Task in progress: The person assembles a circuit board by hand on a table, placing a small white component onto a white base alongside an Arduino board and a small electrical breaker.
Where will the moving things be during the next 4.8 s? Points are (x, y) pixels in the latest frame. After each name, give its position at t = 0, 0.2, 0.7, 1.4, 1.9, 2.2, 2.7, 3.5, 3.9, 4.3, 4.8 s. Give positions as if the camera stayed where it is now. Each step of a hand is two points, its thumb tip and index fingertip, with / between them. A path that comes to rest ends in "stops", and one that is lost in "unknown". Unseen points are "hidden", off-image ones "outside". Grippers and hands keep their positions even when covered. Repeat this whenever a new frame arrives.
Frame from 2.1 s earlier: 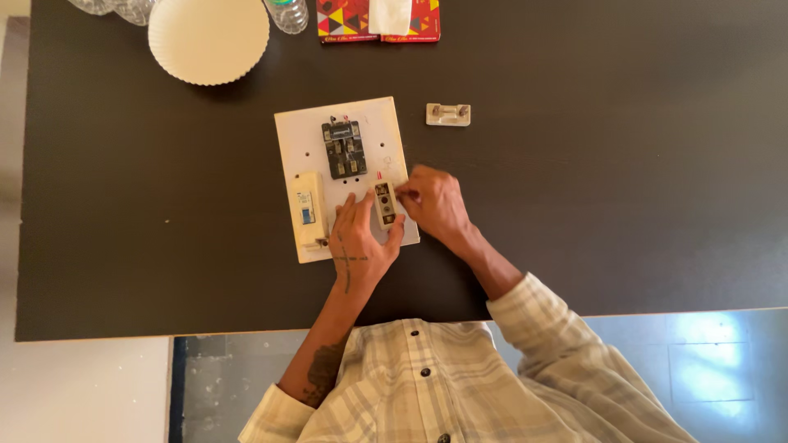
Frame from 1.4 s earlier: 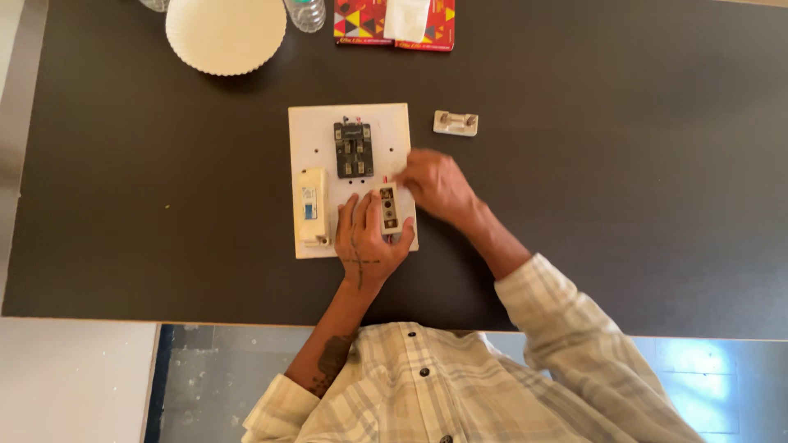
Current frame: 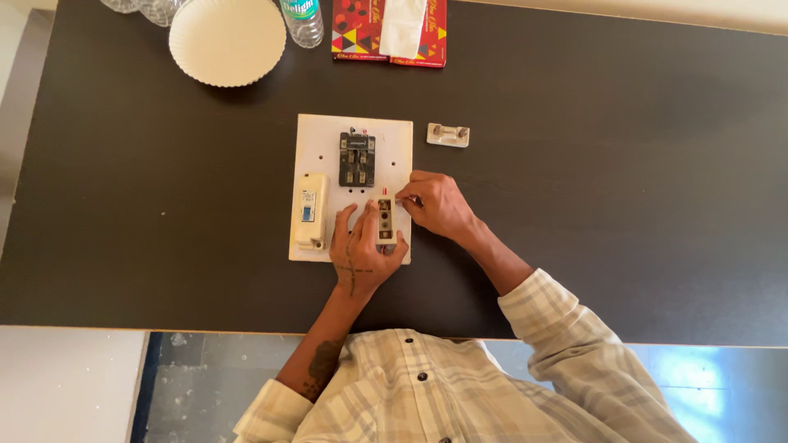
small white tissue wad: (399, 201) (393, 193) (399, 205) (401, 223) (391, 200) (381, 191) (382, 158) (381, 157) (382, 136) (380, 177) (384, 171)
right hand: (404, 202)/(399, 197) (398, 196)/(396, 193) (402, 207)/(399, 201) (406, 224)/(403, 219) (395, 203)/(394, 199) (384, 189)/(381, 184) (384, 156)/(388, 154) (384, 155)/(384, 152) (383, 135)/(384, 132) (384, 180)/(382, 177) (383, 169)/(383, 170)

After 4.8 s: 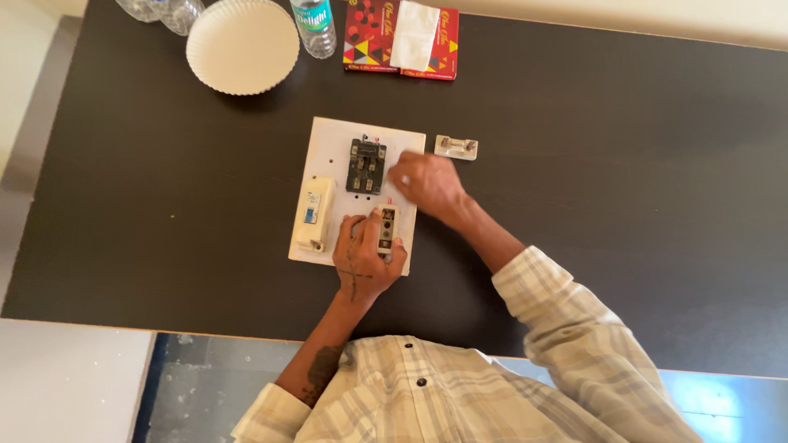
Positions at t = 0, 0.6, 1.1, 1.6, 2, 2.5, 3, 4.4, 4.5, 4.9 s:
small white tissue wad: (395, 180) (405, 188) (402, 240) (403, 206) (398, 257) (403, 229) (415, 270) (413, 279) (413, 279) (429, 261)
left hand: (397, 238)/(378, 208) (398, 236)/(380, 208) (393, 232)/(381, 209) (389, 226)/(380, 205) (389, 221)/(381, 204) (397, 224)/(381, 206) (397, 221)/(382, 203) (402, 226)/(378, 203) (389, 231)/(373, 214) (392, 262)/(390, 254)
right hand: (394, 178)/(395, 178) (409, 184)/(409, 185) (406, 240)/(406, 236) (405, 207)/(403, 202) (403, 260)/(398, 255) (407, 233)/(406, 229) (417, 268)/(415, 263) (415, 280)/(416, 276) (413, 279)/(416, 279) (433, 263)/(436, 257)

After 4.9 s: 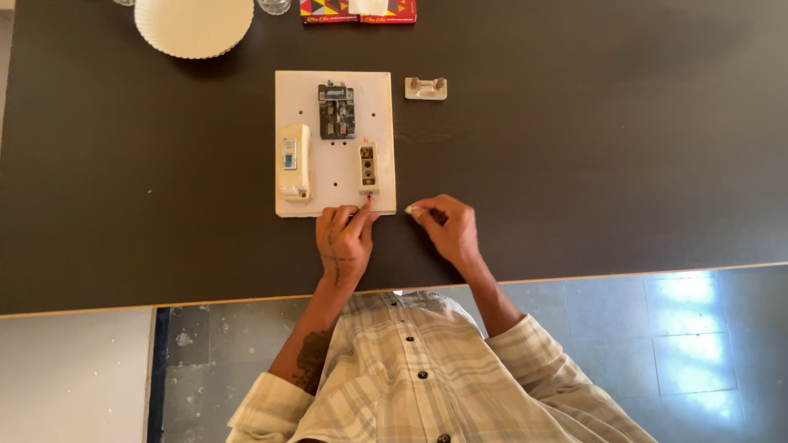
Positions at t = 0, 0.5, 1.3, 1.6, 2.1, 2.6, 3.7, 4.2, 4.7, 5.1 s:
small white tissue wad: (410, 209) (407, 137) (378, 264) (450, 168) (410, 229) (389, 219) (396, 253) (383, 216) (353, 210) (336, 293)
left hand: (373, 214)/(369, 206) (369, 212)/(371, 214) (369, 264)/(370, 264) (374, 273)/(372, 274) (359, 279)/(361, 267) (362, 283)/(358, 282) (366, 263)/(363, 259) (329, 233)/(329, 226) (309, 231)/(308, 227) (295, 249)/(293, 245)
right hand: (415, 210)/(417, 205) (411, 134)/(410, 131) (392, 258)/(383, 256) (458, 168)/(455, 167) (425, 233)/(419, 231) (405, 224)/(396, 221) (408, 255)/(402, 255) (392, 217)/(387, 214) (356, 216)/(356, 211) (352, 279)/(344, 284)

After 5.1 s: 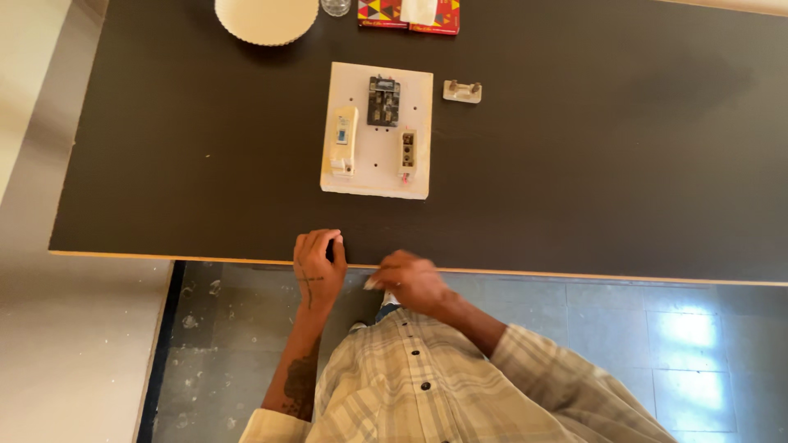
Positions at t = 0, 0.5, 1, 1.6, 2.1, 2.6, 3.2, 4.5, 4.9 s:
small white tissue wad: (371, 283) (390, 250) (408, 209) (398, 279) (432, 236) (501, 188) (516, 180) (435, 144) (411, 149)
left hand: (337, 236)/(336, 232) (359, 246)/(358, 240) (364, 246)/(363, 241) (371, 245)/(371, 239) (397, 231)/(389, 242) (468, 157)/(460, 132) (450, 112)/(457, 95) (425, 184)/(412, 156) (426, 187)/(401, 148)
right hand: (387, 271)/(379, 275) (401, 251)/(394, 249) (407, 214)/(405, 211) (405, 269)/(409, 266) (439, 239)/(439, 231) (504, 187)/(501, 182) (521, 184)/(523, 168) (440, 147)/(438, 132) (425, 156)/(412, 143)

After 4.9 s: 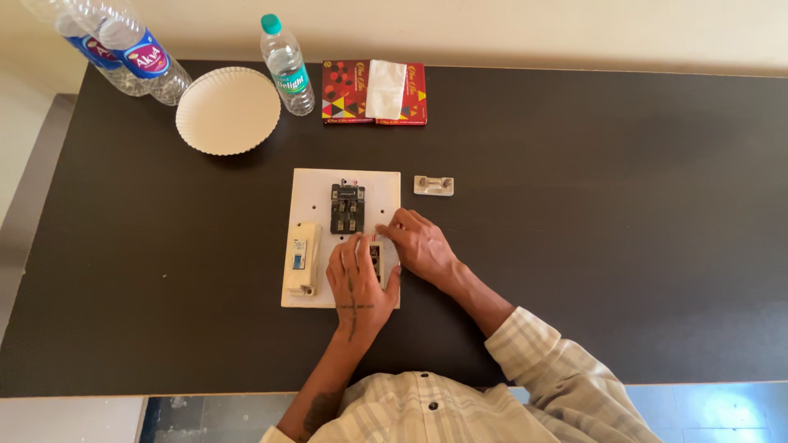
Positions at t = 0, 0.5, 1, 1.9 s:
small white tissue wad: (379, 233) (381, 229) (374, 233) (389, 211)
right hand: (394, 238)/(379, 228) (387, 228)/(378, 226) (380, 231)/(373, 228) (393, 212)/(387, 205)

